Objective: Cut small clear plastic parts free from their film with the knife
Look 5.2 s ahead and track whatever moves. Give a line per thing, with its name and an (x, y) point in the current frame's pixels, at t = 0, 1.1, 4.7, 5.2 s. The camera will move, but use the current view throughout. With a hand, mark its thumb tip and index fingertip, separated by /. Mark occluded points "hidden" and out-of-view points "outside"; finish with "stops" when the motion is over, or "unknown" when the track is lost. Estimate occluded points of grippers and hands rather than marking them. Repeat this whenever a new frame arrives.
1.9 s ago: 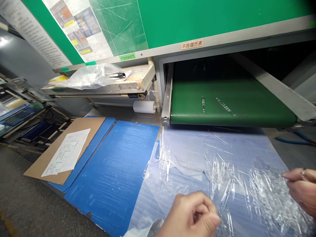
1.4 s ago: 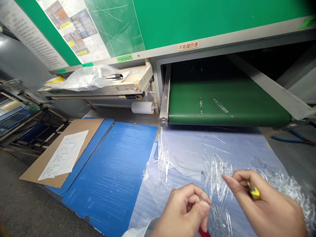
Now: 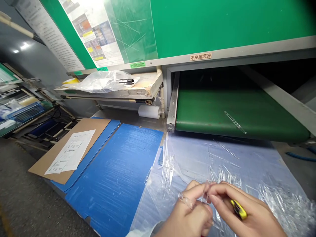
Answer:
yellow-handled cutter: (238, 209) (273, 199) hidden hidden
bunch of clear plastic parts: (188, 199) (173, 197) (204, 208) (204, 207)
left hand: (216, 213)/(221, 193) (197, 187)/(209, 182) (218, 210)/(215, 219) (219, 207)/(216, 218)
right hand: (211, 198)/(209, 203) (233, 184)/(237, 196) unknown

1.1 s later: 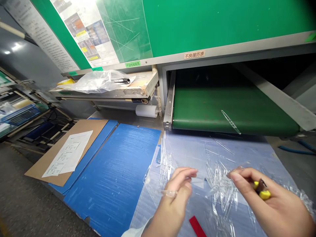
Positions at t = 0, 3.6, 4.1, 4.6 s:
yellow-handled cutter: (262, 190) hidden hidden (239, 203)
bunch of clear plastic parts: (169, 193) (198, 202) (198, 201) (199, 191)
left hand: (192, 182)/(204, 176) (212, 202)/(209, 211) (212, 200)/(209, 210) (203, 198)/(203, 199)

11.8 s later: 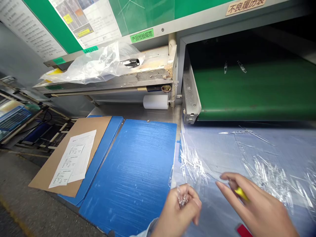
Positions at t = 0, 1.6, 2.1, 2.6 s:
bunch of clear plastic parts: (183, 197) (190, 192) (192, 193) (168, 190)
left hand: (202, 197)/(197, 204) (212, 192)/(207, 197) (210, 192)/(203, 204) (186, 188)/(182, 197)

